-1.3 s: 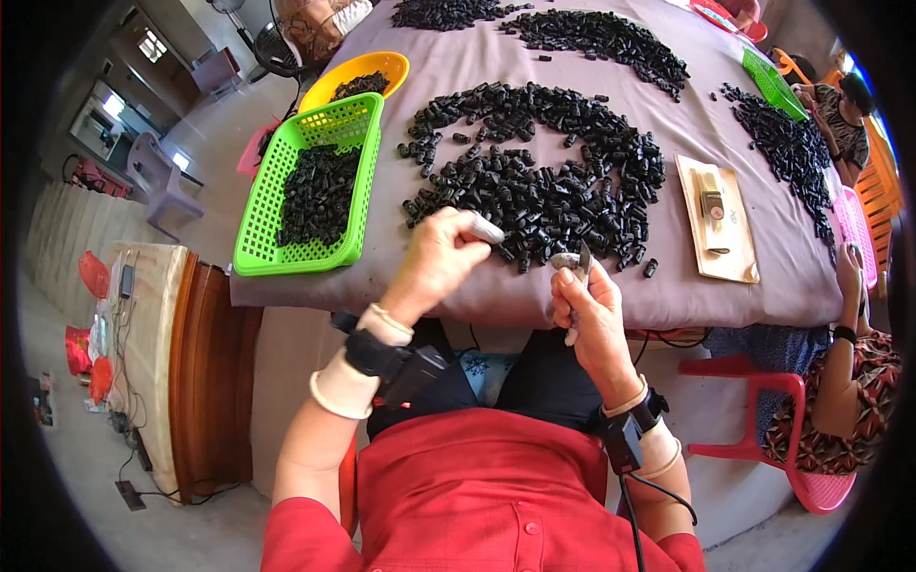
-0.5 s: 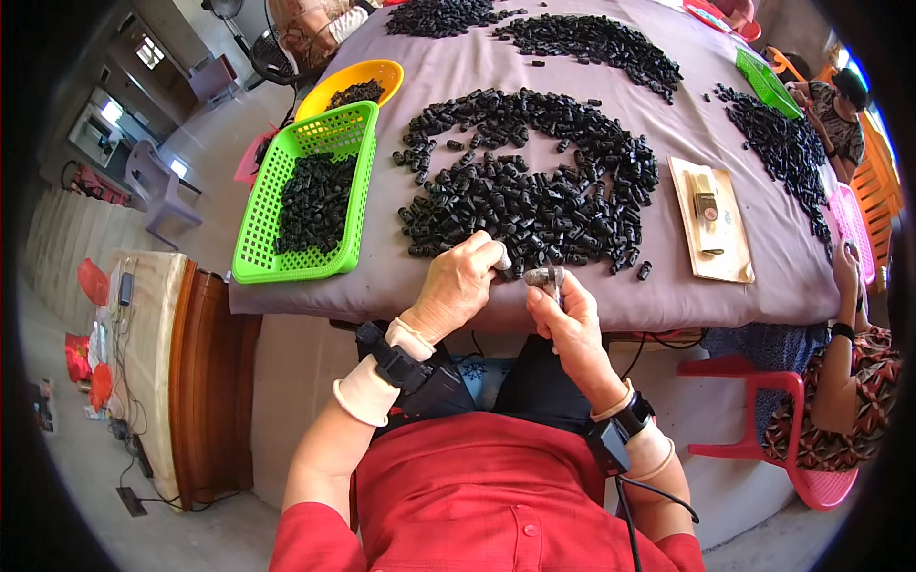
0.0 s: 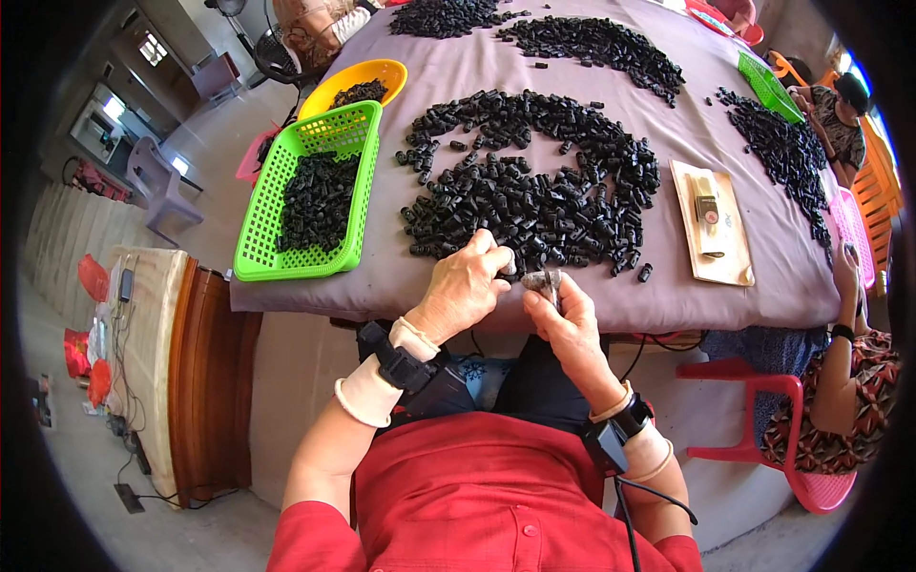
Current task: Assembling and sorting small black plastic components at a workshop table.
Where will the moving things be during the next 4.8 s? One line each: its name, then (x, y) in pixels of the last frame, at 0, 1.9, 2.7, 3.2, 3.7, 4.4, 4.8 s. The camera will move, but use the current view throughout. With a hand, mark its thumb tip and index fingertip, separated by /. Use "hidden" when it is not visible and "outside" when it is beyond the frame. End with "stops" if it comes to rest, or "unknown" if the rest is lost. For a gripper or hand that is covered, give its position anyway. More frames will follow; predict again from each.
small metal trimming knife: (552, 293) (554, 299) (546, 301) (524, 298) (513, 299) (498, 314) (495, 315)
small black plastic component: (508, 272) (517, 296) (500, 291) (508, 299) (501, 302) (488, 291) (483, 291)
left hand: (500, 283)/(507, 265) (509, 300)/(509, 278) (495, 289)/(505, 267) (499, 292)/(510, 272) (492, 296)/(502, 275) (476, 289)/(494, 269) (469, 290)/(491, 270)
right hand: (528, 296)/(529, 292) (527, 309)/(525, 290) (525, 306)/(519, 293) (522, 308)/(521, 301) (516, 312)/(513, 301) (511, 333)/(508, 305) (509, 334)/(506, 310)

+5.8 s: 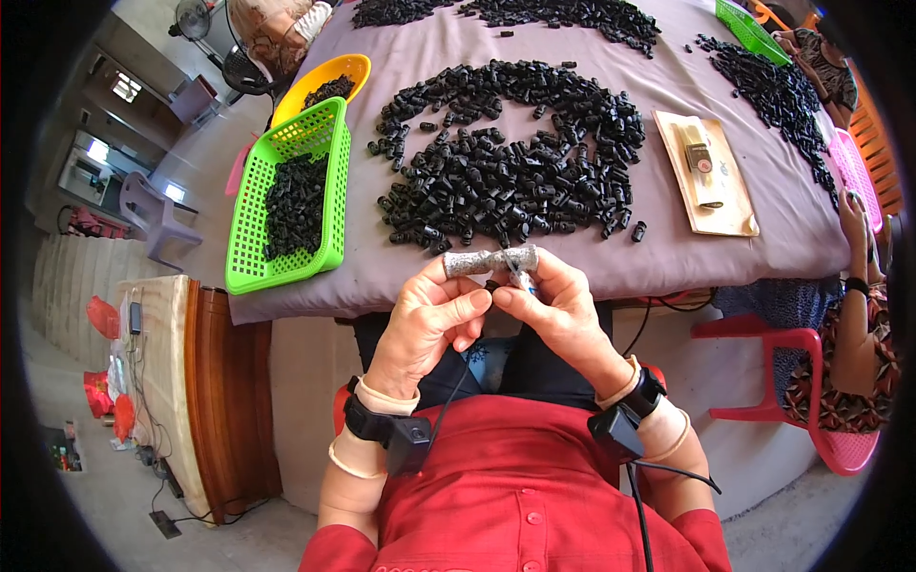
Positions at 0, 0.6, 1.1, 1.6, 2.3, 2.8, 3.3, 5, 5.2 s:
small metal trimming knife: (522, 280) (530, 275) (488, 298) (479, 299) (478, 297) stops
small black plastic component: (490, 287) (494, 299) (462, 281) stops
left hand: (485, 291)/(491, 265) (481, 289)/(493, 252) (448, 276)/(464, 254) stops
right hand: (498, 297)/(497, 270) (511, 291)/(500, 258) (501, 310)/(490, 286) (493, 313)/(489, 295) (494, 314)/(493, 298) (490, 313)/(493, 300) stops

